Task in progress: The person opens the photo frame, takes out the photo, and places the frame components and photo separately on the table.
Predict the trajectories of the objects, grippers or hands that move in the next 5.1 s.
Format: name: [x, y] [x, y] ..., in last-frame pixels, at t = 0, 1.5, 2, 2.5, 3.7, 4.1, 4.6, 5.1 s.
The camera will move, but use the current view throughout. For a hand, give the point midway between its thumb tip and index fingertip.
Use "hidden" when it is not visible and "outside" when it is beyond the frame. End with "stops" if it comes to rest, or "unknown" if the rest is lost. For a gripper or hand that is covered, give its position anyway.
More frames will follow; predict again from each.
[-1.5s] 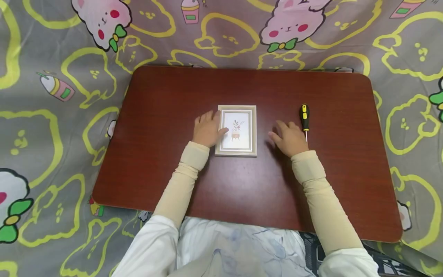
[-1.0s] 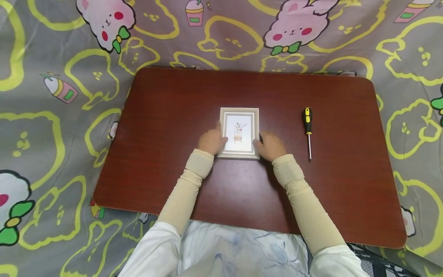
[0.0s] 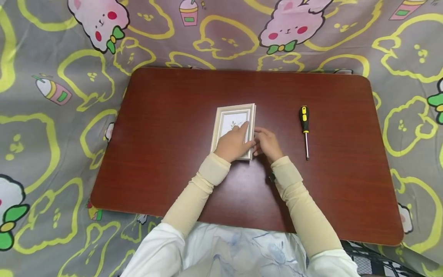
white photo frame: [233, 131] [232, 121] [236, 115] [243, 110] [250, 117] stops
left hand: [250, 131] [241, 120] [245, 120] [248, 120] [240, 113] [238, 113] [233, 115] [232, 117]
right hand: [254, 132] [232, 143] [235, 140] unknown

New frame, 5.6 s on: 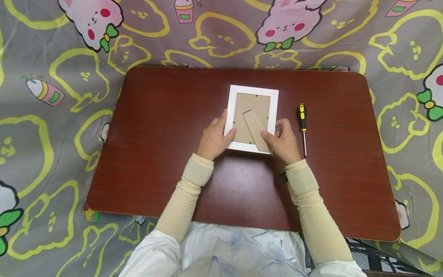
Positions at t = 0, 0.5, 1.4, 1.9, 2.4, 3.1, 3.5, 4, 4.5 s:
white photo frame: [251, 119] [249, 127] [249, 133] stops
left hand: [230, 119] [229, 126] [230, 134] [234, 130] [236, 130] [235, 130] stops
right hand: [269, 130] [266, 136] [264, 140] [264, 141] [265, 141] [266, 141] [266, 141] [301, 107] [303, 105]

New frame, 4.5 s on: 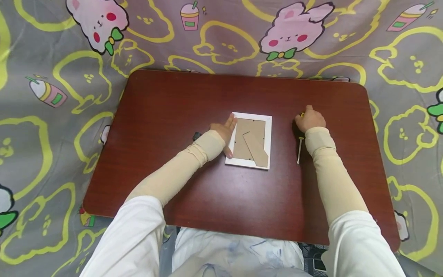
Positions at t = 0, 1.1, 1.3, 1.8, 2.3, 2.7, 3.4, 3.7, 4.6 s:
black and yellow screwdriver: [302, 136] [308, 96] [294, 107] [272, 138] [266, 143] [266, 144] [265, 143] [264, 140] [254, 134]
right hand: [304, 113] [324, 93] [309, 106] [281, 136] [276, 142] [275, 143] [269, 146] [269, 143] [258, 136]

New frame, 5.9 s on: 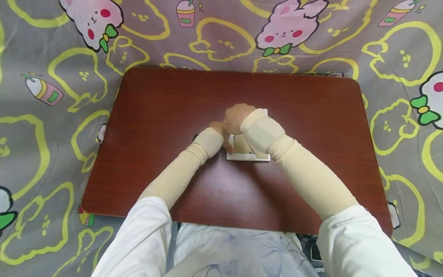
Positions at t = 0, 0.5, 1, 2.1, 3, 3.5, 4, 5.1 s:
black and yellow screwdriver: hidden [259, 132] [267, 120] [263, 126] [260, 126] [260, 137] [261, 141] [259, 136]
right hand: [230, 126] [265, 133] [278, 104] [268, 100] [261, 102] [259, 119] [256, 131] [260, 142]

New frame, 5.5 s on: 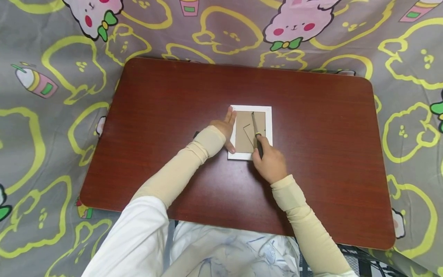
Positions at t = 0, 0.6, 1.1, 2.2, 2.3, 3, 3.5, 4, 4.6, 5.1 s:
black and yellow screwdriver: [258, 136] [257, 133] [261, 124] [262, 98] [261, 97] [261, 91] [275, 104] [278, 121] [249, 127] [247, 122]
right hand: [257, 142] [255, 139] [261, 125] [267, 89] [267, 87] [266, 79] [282, 95] [275, 98] [229, 124] [222, 117]

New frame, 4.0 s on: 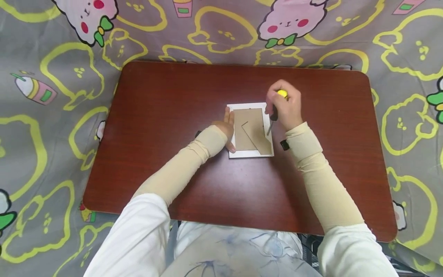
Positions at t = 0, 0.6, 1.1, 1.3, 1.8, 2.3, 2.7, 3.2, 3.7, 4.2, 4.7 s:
black and yellow screwdriver: [273, 118] [246, 126] [244, 120] [244, 120] [245, 118] [256, 112] [274, 108] [279, 113] [280, 111] [314, 93] [315, 115]
right hand: [269, 95] [226, 123] [219, 116] [216, 117] [223, 113] [244, 105] [266, 102] [282, 100] [286, 96] [310, 86] [316, 110]

